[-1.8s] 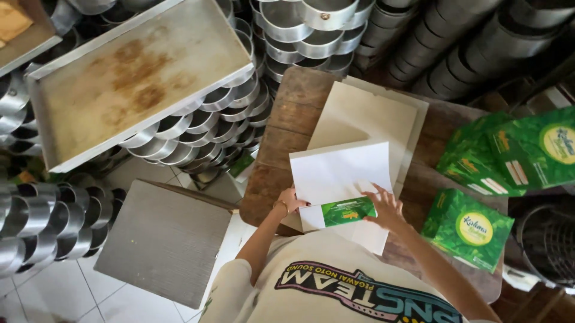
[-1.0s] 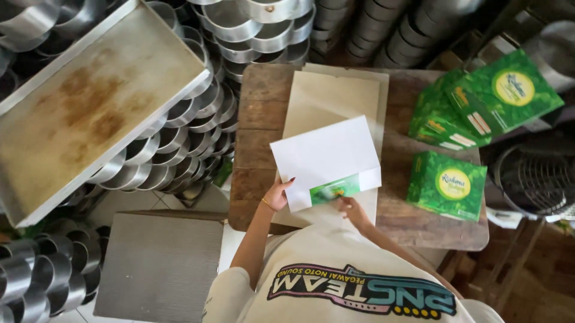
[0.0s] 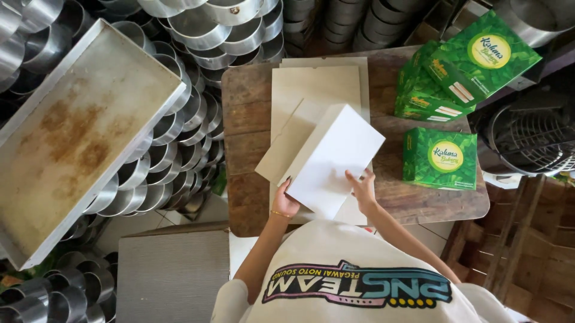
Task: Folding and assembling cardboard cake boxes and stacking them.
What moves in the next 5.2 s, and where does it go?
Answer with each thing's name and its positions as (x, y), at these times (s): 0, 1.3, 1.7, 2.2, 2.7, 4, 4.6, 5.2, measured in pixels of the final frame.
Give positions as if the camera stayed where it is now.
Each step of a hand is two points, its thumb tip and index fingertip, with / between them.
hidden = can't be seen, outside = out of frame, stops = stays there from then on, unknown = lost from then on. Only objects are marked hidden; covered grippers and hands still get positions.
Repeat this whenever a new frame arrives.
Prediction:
white and green cardboard cake box blank: (325, 160) (330, 168) (337, 169) (336, 171) (336, 169) (333, 169) (336, 165) (304, 144)
left hand: (287, 179)/(294, 174) (266, 160)/(270, 164) (275, 164)/(270, 161) (302, 166)/(279, 155) (274, 170)/(276, 155) (277, 175)/(272, 154) (288, 158)/(266, 151) (311, 190)/(290, 185)
right hand: (345, 173)/(363, 171) (389, 166)/(386, 150) (388, 169)/(386, 153) (387, 169)/(385, 154) (387, 167)/(384, 151) (383, 164)/(385, 149) (391, 161)/(395, 143) (352, 180)/(354, 174)

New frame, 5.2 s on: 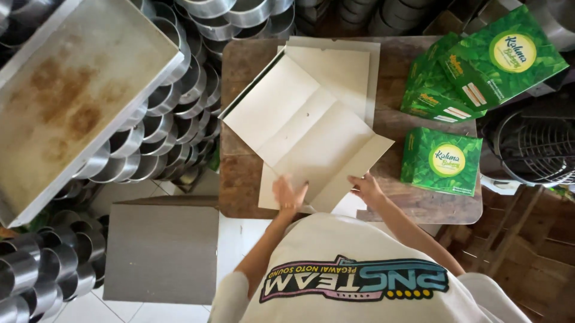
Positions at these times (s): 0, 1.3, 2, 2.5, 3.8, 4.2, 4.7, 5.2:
white and green cardboard cake box blank: (305, 135) (286, 130) (283, 125) (280, 125) (288, 133) (296, 132) (295, 136) (293, 137)
left hand: (308, 183)/(287, 176) (277, 197)/(270, 195) (311, 199)/(285, 186) (297, 214)/(283, 190) (249, 190)/(267, 183) (270, 170)/(268, 162) (304, 163)/(278, 161) (286, 178)/(284, 157)
right hand: (351, 176)/(353, 170) (344, 176)/(354, 169) (310, 191)/(309, 181) (331, 197)/(316, 176) (296, 193)/(303, 192) (297, 183)/(294, 168) (310, 197)/(299, 172) (313, 192)/(296, 173)

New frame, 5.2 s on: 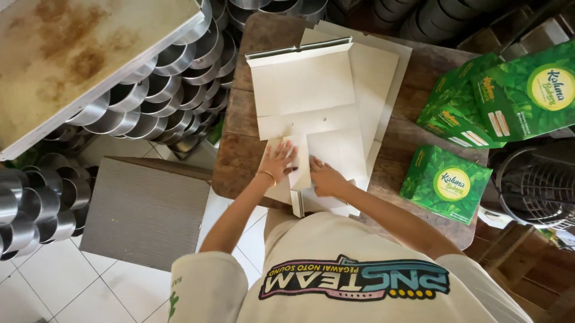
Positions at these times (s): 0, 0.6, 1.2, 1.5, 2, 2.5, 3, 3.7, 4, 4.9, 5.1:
white and green cardboard cake box blank: (309, 129) (310, 127) (312, 126) (311, 123) (312, 126) (308, 126) (301, 120) (299, 118) (298, 120) (305, 120) (312, 115)
left hand: (293, 169)/(296, 147) (294, 172)/(296, 142) (295, 171)/(297, 140) (298, 172)/(299, 141) (296, 174)/(301, 138) (292, 175)/(321, 144) (289, 168)/(314, 137) (289, 175)/(313, 140) (289, 176)/(313, 141) (263, 141)/(272, 119) (274, 115)/(286, 115)
right hand: (319, 189)/(305, 167) (356, 154)/(364, 137) (352, 151)/(362, 146) (331, 153)/(340, 142) (327, 159)/(332, 142) (332, 156)/(335, 138) (332, 170)/(328, 133) (331, 171)/(326, 135) (330, 156)/(330, 148) (296, 168)/(305, 150) (317, 166)/(321, 147)

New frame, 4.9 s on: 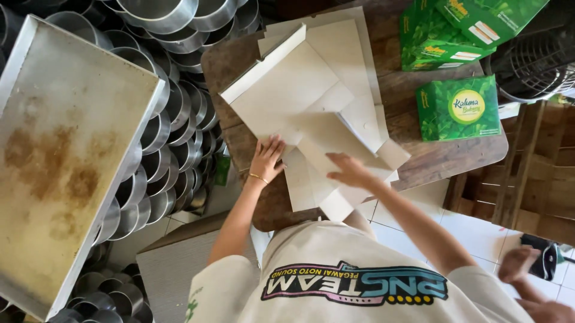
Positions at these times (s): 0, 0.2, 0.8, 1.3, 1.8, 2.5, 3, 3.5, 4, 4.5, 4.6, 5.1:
white and green cardboard cake box blank: (314, 126) (319, 119) (336, 143) (339, 138) (337, 136) (337, 141) (336, 142) (339, 144) (346, 172) (344, 174) (347, 169) (354, 166)
left hand: (284, 165)/(283, 141) (283, 137)/(295, 132) (323, 173)/(316, 144) (327, 173)/(313, 144) (332, 162)/(294, 137) (329, 164)/(293, 138) (327, 164)/(291, 138) (325, 165)/(293, 139) (260, 133)/(259, 132) (258, 140)/(259, 138) (260, 137)/(260, 133) (271, 131)/(272, 127)
right hand: (329, 175)/(328, 154) (349, 166)/(343, 145) (365, 184)/(360, 170) (330, 173)/(330, 162) (331, 161)/(334, 144) (334, 113)/(336, 92) (329, 137)/(325, 118) (328, 137)/(325, 119) (342, 161)/(328, 150) (300, 142)/(297, 123) (302, 143)/(300, 117) (313, 133)/(310, 129)

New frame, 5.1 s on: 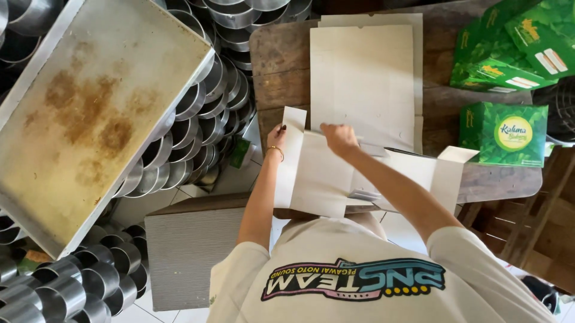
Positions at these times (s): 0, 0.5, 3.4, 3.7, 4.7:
white and green cardboard cake box blank: (363, 176) (363, 184) (360, 167) (366, 157) (367, 152)
left hand: (286, 128)/(287, 123) (295, 131)/(296, 122) (176, 168)/(75, 111) (287, 156)/(269, 143) (316, 162)/(308, 141)
right hand: (329, 137)/(327, 133) (322, 164)/(323, 159) (328, 152)/(332, 131) (313, 184)/(314, 151) (326, 167)/(322, 157)

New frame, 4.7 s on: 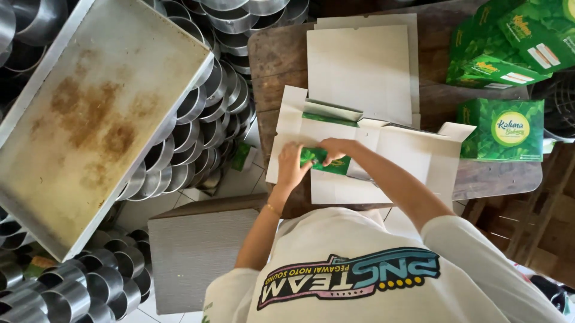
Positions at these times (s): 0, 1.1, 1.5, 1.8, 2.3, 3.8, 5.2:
left hand: (314, 165)/(305, 144) (267, 160)/(265, 159) (273, 177)/(277, 174) (275, 179)/(280, 177) (286, 178)/(284, 176) (289, 170)/(286, 133) (293, 185)/(270, 179)
right hand: (325, 168)/(321, 160) (334, 177)/(327, 156) (299, 204)/(289, 180) (295, 203)/(299, 193) (290, 169)/(303, 173) (292, 117)/(289, 106) (331, 192)/(319, 168)

